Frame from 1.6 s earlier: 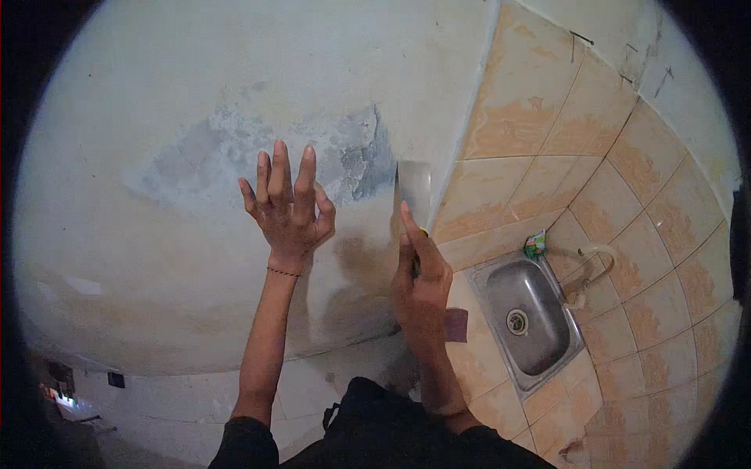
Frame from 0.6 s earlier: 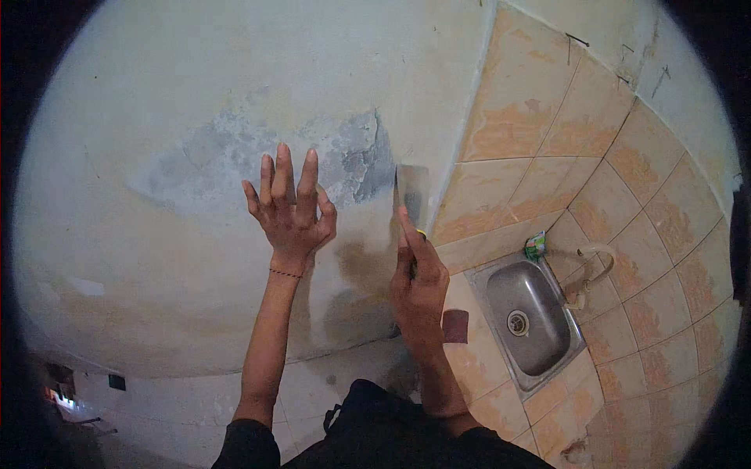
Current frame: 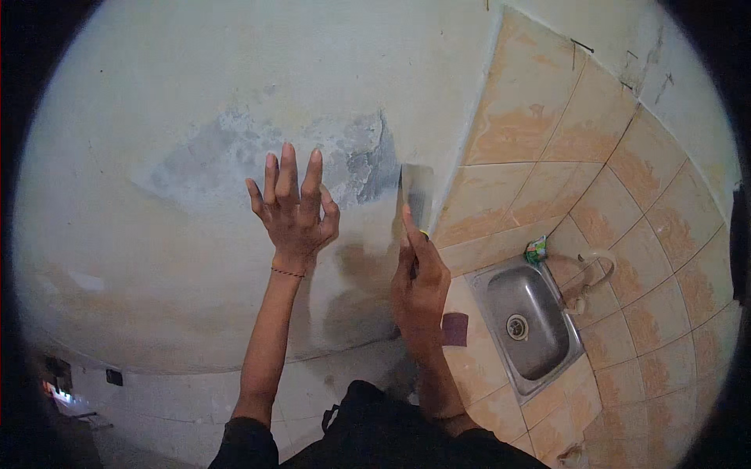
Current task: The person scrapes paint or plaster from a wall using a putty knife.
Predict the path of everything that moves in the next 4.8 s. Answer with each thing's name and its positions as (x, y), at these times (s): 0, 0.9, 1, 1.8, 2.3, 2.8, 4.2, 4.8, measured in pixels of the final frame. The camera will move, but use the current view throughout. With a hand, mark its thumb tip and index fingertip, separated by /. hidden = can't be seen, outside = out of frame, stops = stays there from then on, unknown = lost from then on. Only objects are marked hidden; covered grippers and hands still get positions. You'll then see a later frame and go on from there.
putty knife with black and yellow handle: (418, 223) (434, 232) (429, 230) (422, 226) (423, 225) (422, 228) (425, 226) (422, 221)
right hand: (409, 242)/(410, 210) (428, 251)/(429, 220) (439, 247)/(419, 228) (436, 241)/(424, 215) (441, 237)/(426, 211) (442, 239)/(426, 216) (440, 239)/(425, 214) (439, 240)/(429, 210)

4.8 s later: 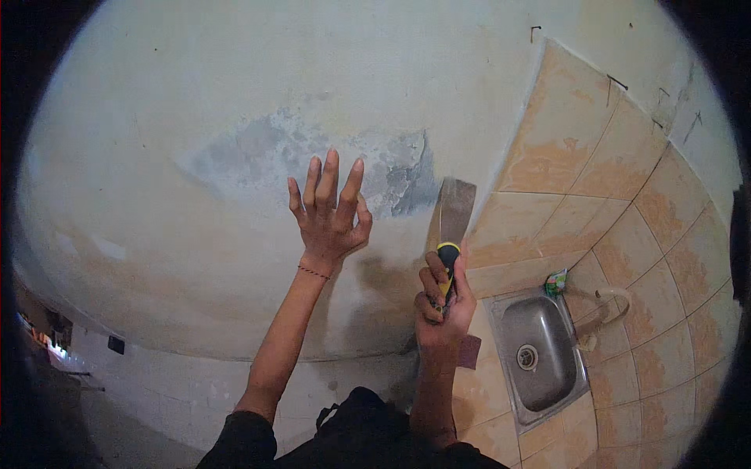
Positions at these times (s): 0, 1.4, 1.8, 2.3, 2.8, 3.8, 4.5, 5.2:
putty knife with black and yellow handle: (449, 242) (442, 250) (445, 249) (444, 251) (444, 251) (453, 241) (448, 243) (435, 251)
right hand: (463, 262)/(457, 232) (457, 264)/(451, 236) (461, 265)/(454, 237) (460, 266)/(454, 238) (460, 264)/(454, 236) (467, 259)/(460, 230) (440, 264)/(462, 231) (446, 269)/(420, 255)

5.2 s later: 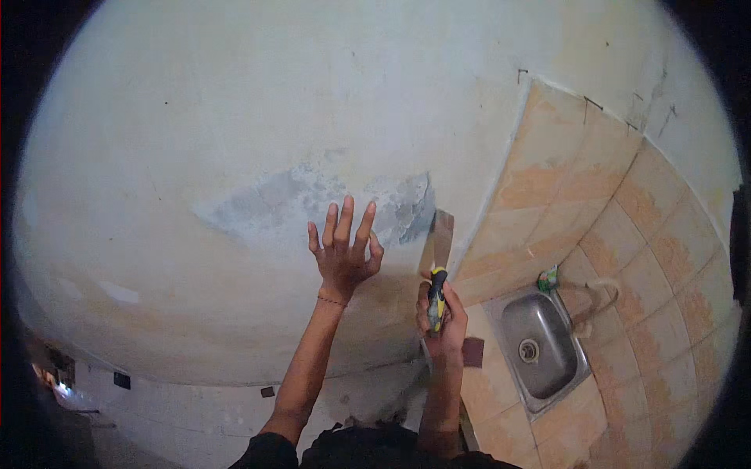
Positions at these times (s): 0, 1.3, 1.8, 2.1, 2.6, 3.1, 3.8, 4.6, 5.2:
putty knife with black and yellow handle: (439, 267) (450, 262) (453, 264) (454, 262) (453, 263) (452, 262) (455, 256) (456, 252) (461, 246)
left hand: (369, 236)/(373, 205) (361, 230)/(344, 195) (363, 232)/(348, 198) (361, 232)/(348, 197) (362, 233)/(345, 198) (363, 232)/(347, 197) (362, 234)/(347, 199) (360, 237)/(349, 203) (362, 231)/(349, 196)
right hand: (451, 282)/(425, 272) (466, 272)/(453, 249) (468, 273)/(458, 250) (474, 270)/(457, 250) (475, 272)/(457, 251) (474, 268)/(456, 248) (473, 267)/(456, 245) (478, 264)/(459, 242) (481, 257)/(465, 233)

